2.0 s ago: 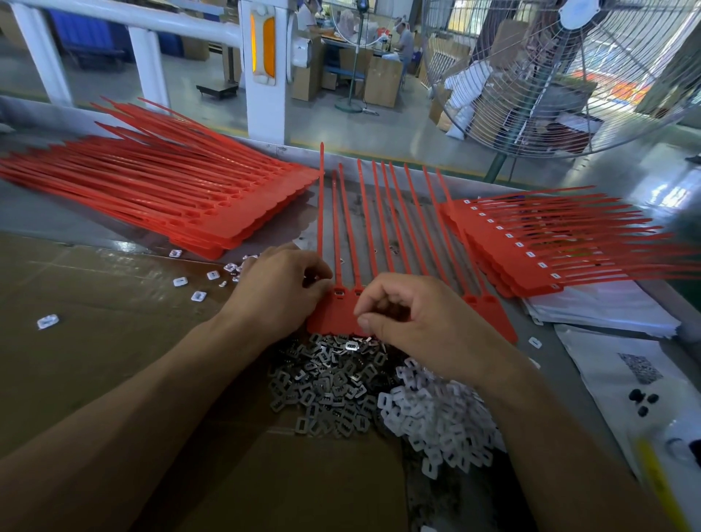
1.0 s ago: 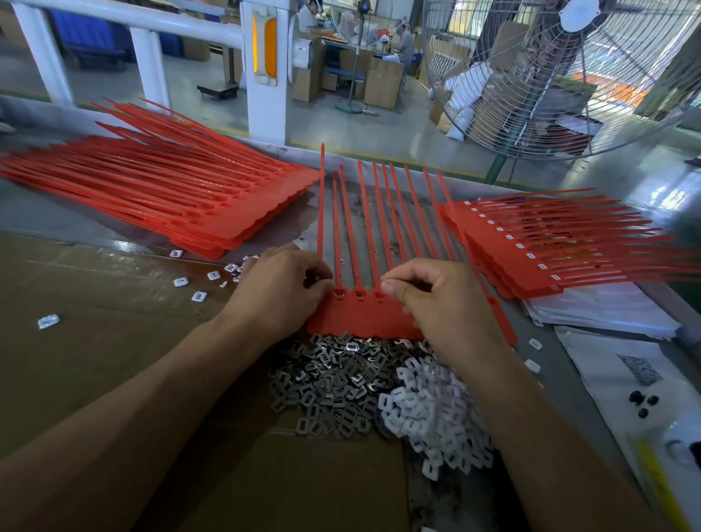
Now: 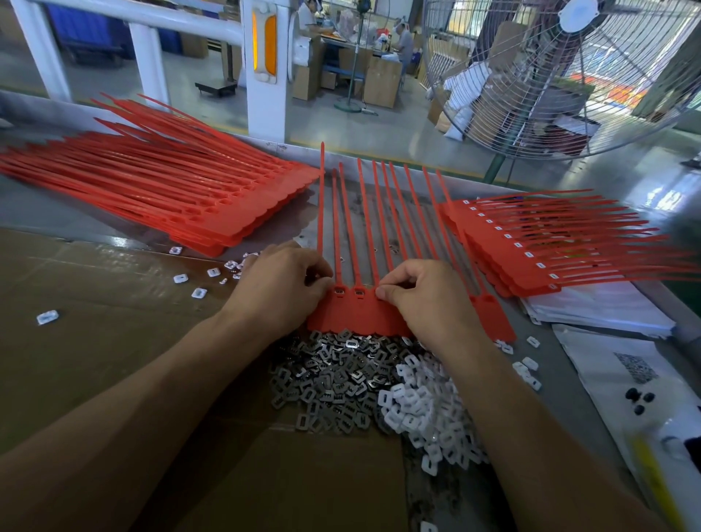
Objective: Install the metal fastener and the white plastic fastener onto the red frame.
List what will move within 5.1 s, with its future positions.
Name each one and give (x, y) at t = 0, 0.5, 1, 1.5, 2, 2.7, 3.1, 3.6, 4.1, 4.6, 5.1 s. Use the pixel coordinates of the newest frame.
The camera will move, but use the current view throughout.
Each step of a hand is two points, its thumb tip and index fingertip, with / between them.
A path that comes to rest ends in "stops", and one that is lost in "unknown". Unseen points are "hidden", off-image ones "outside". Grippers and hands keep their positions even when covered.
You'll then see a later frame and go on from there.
small metal fastener: hidden hidden hidden hidden (409, 287) (393, 292) (398, 294) (397, 294) hidden hidden hidden
right hand: (375, 285)/(378, 287) (387, 281)/(378, 282) (344, 334)/(335, 324) (345, 330)/(347, 329) (409, 284)/(406, 284) (395, 288)/(389, 290) (410, 290)/(396, 287) (411, 289)/(394, 285) (389, 294)/(379, 289) (332, 335)/(329, 326) (394, 283)/(387, 277)

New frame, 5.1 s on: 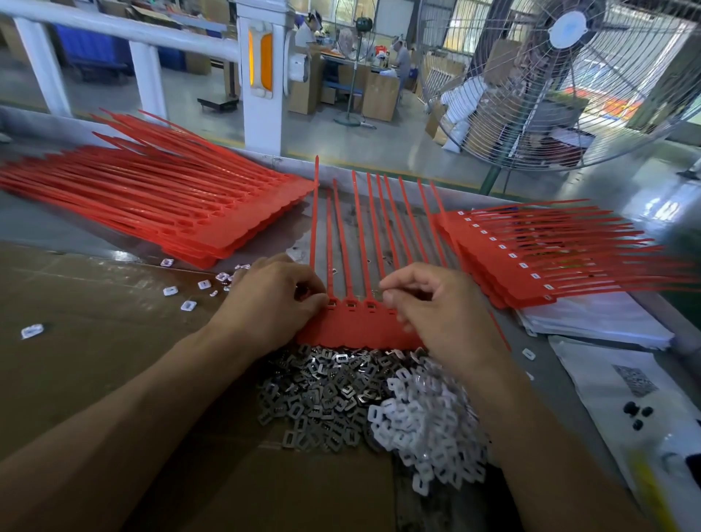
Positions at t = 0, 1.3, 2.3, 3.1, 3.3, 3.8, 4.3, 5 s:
small metal fastener: (382, 291) (405, 304) hidden hidden (406, 308) stops
small metal fastener: hidden hidden hidden hidden (414, 289) (423, 305) stops
right hand: (386, 294)/(379, 288) (407, 299)/(408, 305) (366, 345)/(367, 342) (359, 334)/(361, 336) (414, 290)/(413, 291) (424, 300)/(420, 302) stops

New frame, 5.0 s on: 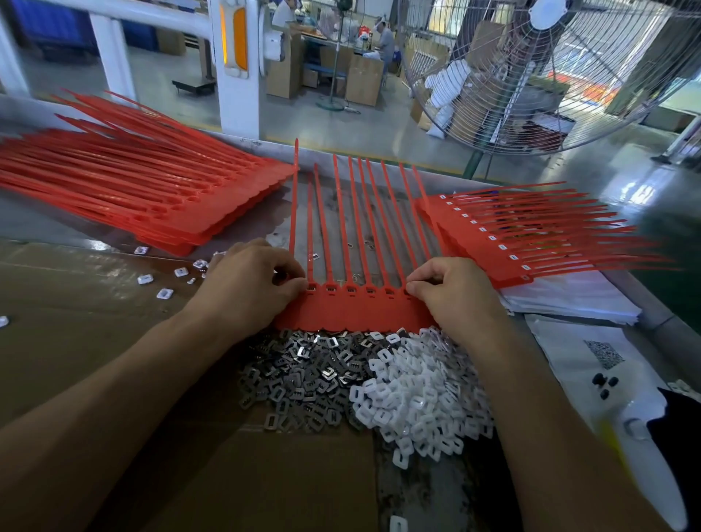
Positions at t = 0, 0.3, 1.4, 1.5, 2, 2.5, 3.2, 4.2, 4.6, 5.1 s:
small metal fastener: hidden hidden (407, 273) (426, 278) (423, 290) stops
small metal fastener: hidden hidden hidden hidden hidden hidden hidden hidden (335, 354) (345, 301)
right hand: (406, 281)/(405, 286) (356, 321)/(357, 319) (410, 279)/(405, 270) (429, 284)/(423, 275) (424, 289)/(419, 283) (438, 281)/(428, 277) (354, 333)/(352, 326) (336, 352)/(334, 350) (335, 356)/(336, 351) (348, 306)/(339, 298)

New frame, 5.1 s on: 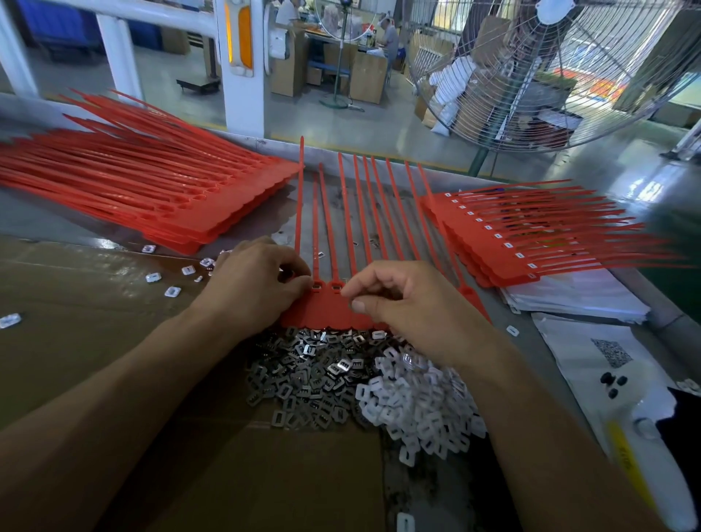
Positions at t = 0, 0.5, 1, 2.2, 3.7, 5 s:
small metal fastener: (350, 299) (344, 315) (381, 282) (443, 293) hidden (444, 293)
right hand: (353, 305)/(344, 297) (344, 321)/(341, 308) (388, 278)/(383, 284) (446, 284)/(444, 292) (371, 322)/(372, 317) (458, 274)/(456, 284)

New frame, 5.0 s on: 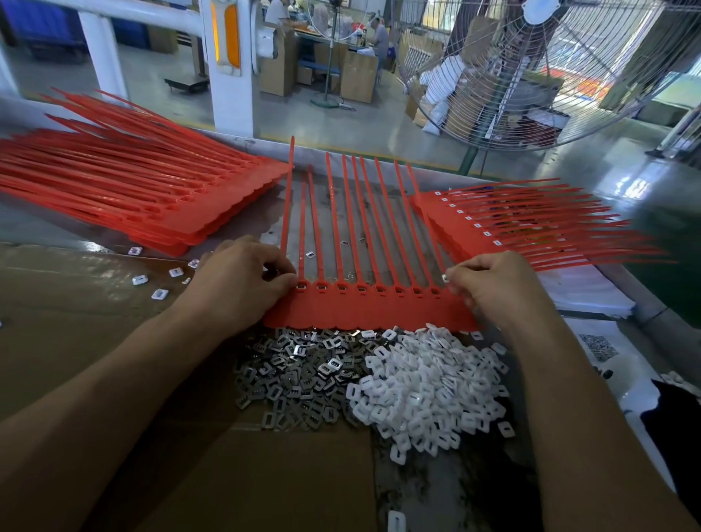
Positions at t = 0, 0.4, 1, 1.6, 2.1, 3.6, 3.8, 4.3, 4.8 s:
red plastic seal frame: (365, 306) (364, 306) (365, 306) (365, 305) (365, 305) (348, 304) stops
handful of white plastic fasteners: hidden hidden hidden hidden (428, 351) (362, 294) (361, 295) (359, 291) (371, 284)
white plastic fastener: hidden hidden hidden hidden hidden (348, 274) (349, 273) (334, 269) (284, 282)
left hand: (298, 272)/(298, 270) (299, 272)/(298, 270) (299, 272)/(298, 271) (300, 267)/(300, 265) (308, 269)/(309, 267) (349, 282)/(345, 272) (348, 279)/(344, 276) (335, 275)/(336, 270) (283, 282)/(286, 280)
right hand: (448, 272)/(446, 282) (453, 280)/(454, 290) (450, 284)/(452, 289) (441, 270)/(443, 288) (394, 297)/(405, 318) (350, 282)/(349, 286) (350, 282)/(349, 286) (352, 280)/(345, 282) (367, 265)/(362, 269)

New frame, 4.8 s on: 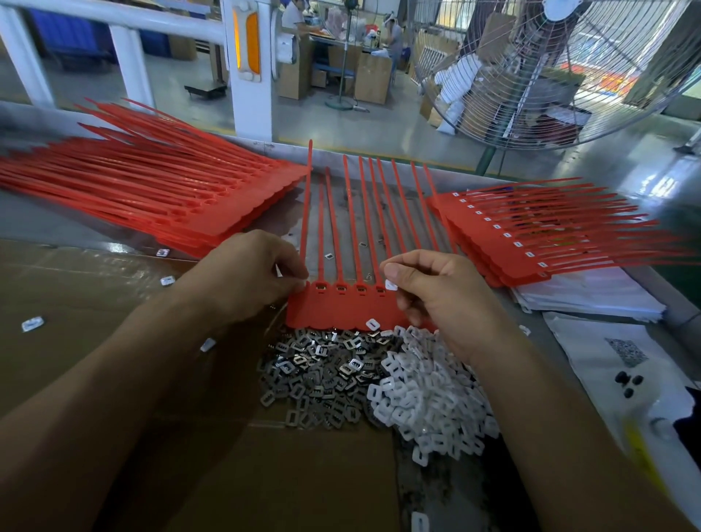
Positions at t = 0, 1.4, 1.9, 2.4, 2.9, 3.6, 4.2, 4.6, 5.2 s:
handful of white plastic fasteners: (391, 285) (383, 286) (376, 279) (371, 277) (378, 282) (374, 288) (384, 278) stops
white plastic fastener: hidden hidden hidden (358, 262) (367, 268) (364, 261) (340, 262) (323, 283) (324, 286)
left hand: (303, 283)/(307, 281) (285, 281)/(312, 281) (368, 292)/(367, 273) (355, 264)/(355, 260) (360, 270)/(370, 267) (361, 270)/(365, 255) (340, 266)/(338, 257) (328, 278)/(323, 272) (308, 276)/(329, 276)
right hand: (386, 266)/(382, 270) (382, 276)/(372, 272) (372, 270)/(369, 262) (367, 272)/(365, 265) (373, 274)/(363, 279) (362, 273)/(363, 277) (378, 268)/(373, 266) stops

